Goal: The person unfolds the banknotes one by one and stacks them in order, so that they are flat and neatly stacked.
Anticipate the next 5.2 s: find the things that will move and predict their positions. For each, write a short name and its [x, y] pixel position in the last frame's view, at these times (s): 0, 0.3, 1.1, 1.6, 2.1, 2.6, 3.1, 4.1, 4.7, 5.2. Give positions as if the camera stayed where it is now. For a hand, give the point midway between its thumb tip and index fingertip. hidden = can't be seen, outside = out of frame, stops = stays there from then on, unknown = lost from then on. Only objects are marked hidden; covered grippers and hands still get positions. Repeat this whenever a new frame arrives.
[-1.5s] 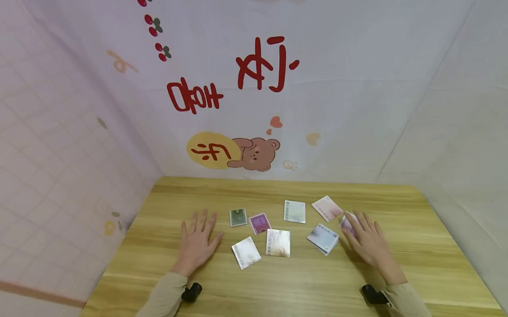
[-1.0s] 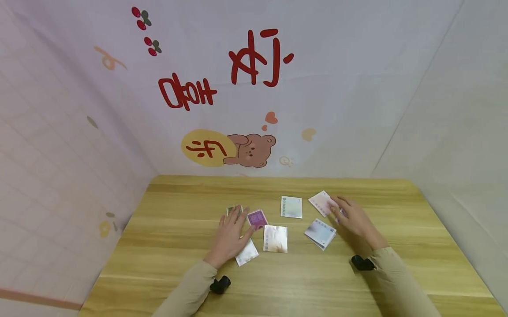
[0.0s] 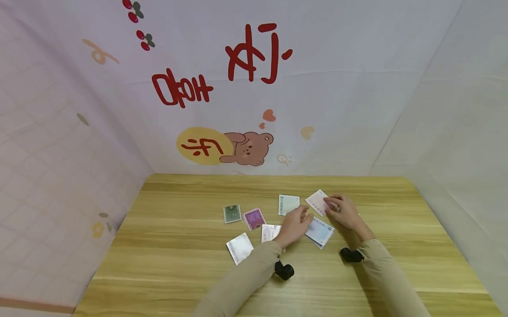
pink 100-yuan banknote: [318, 202] [317, 202] [321, 204] [319, 201] [311, 211] [308, 219] [310, 215] [304, 228] [304, 226] [306, 239]
left hand: [313, 212] [320, 213] [320, 207] [312, 200] [303, 204] [301, 214] [306, 217] [301, 218] [293, 220] [290, 236]
right hand: [328, 206] [326, 206] [326, 207] [318, 200] [320, 201] [320, 210] [319, 211] [307, 221] [315, 221] [324, 230]

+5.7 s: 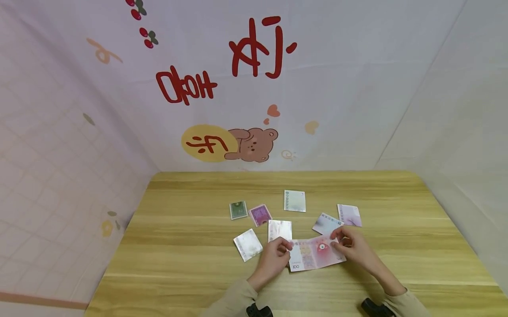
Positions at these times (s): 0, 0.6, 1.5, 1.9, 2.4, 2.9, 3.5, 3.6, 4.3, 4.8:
pink 100-yuan banknote: [315, 254] [309, 263] [303, 265] stops
left hand: [291, 254] [285, 263] [280, 258] [273, 252] [268, 249] [260, 246] [275, 226] [279, 223] [289, 206] [289, 205]
right hand: [333, 243] [327, 258] [321, 256] [311, 251] [293, 242] [282, 240] [295, 216] [298, 213] [306, 204] [304, 206]

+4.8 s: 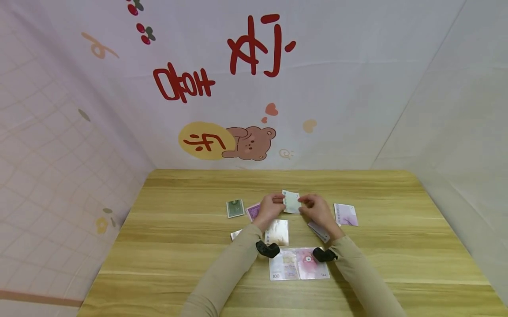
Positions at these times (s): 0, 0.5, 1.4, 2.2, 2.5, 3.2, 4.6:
green 50-yuan banknote: [291, 202] [294, 208] [284, 229] [285, 227] [285, 228] [287, 229] [299, 258]
left hand: [286, 204] [289, 209] [280, 224] [285, 225] [284, 223] [273, 224] [275, 258]
right hand: [301, 206] [299, 205] [296, 221] [288, 224] [288, 228] [301, 231] [320, 254]

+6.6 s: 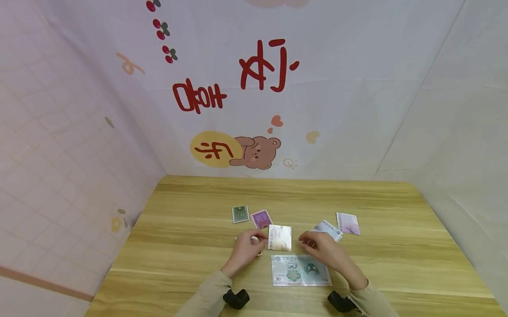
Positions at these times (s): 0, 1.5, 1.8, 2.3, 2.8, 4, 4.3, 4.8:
tan 20-yuan banknote: [279, 238] [280, 236] [281, 235] [282, 235] [284, 236] [289, 227] [292, 229] [294, 230]
left hand: [267, 242] [275, 235] [276, 232] [278, 228] [279, 226] [289, 235] [293, 235] [293, 231]
right hand: [301, 245] [287, 236] [286, 235] [288, 236] [294, 234] [297, 233] [297, 233] [298, 229]

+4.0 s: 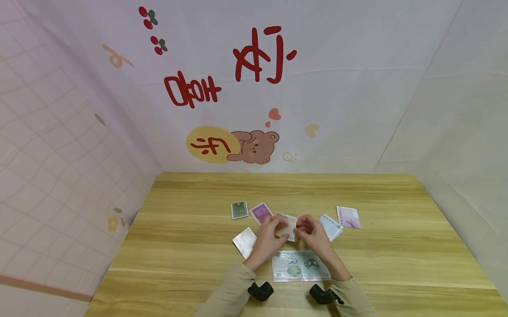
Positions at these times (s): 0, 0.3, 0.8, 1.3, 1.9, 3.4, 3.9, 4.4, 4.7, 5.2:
tan 20-yuan banknote: [287, 226] [291, 228] [293, 229] [294, 226] [298, 232] [301, 262] stops
left hand: [289, 232] [293, 232] [293, 228] [283, 226] [280, 232] [279, 262] [279, 265] [277, 264] [277, 264] [282, 253]
right hand: [297, 229] [297, 229] [298, 225] [311, 225] [319, 229] [322, 259] [322, 262] [322, 263] [322, 262] [329, 248]

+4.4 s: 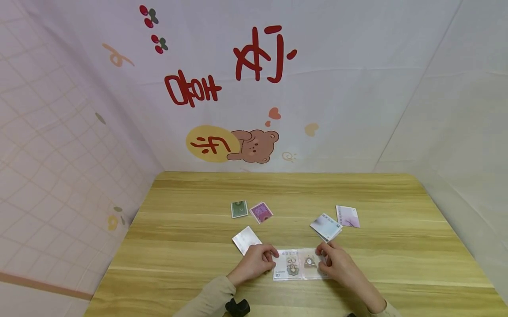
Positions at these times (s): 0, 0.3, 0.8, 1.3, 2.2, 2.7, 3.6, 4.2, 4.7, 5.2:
blue 10-yuan banknote: [326, 227] [326, 227] [326, 227] [322, 226] [317, 226] [317, 227] [309, 222] [305, 222] stops
left hand: [276, 263] [277, 263] [282, 251] [293, 240] [310, 227] [312, 225] [305, 222] [303, 228] [308, 225] [301, 218]
right hand: [321, 262] [321, 261] [328, 247] [337, 236] [333, 233] [330, 234] [325, 228] [319, 224] [313, 223] [317, 218]

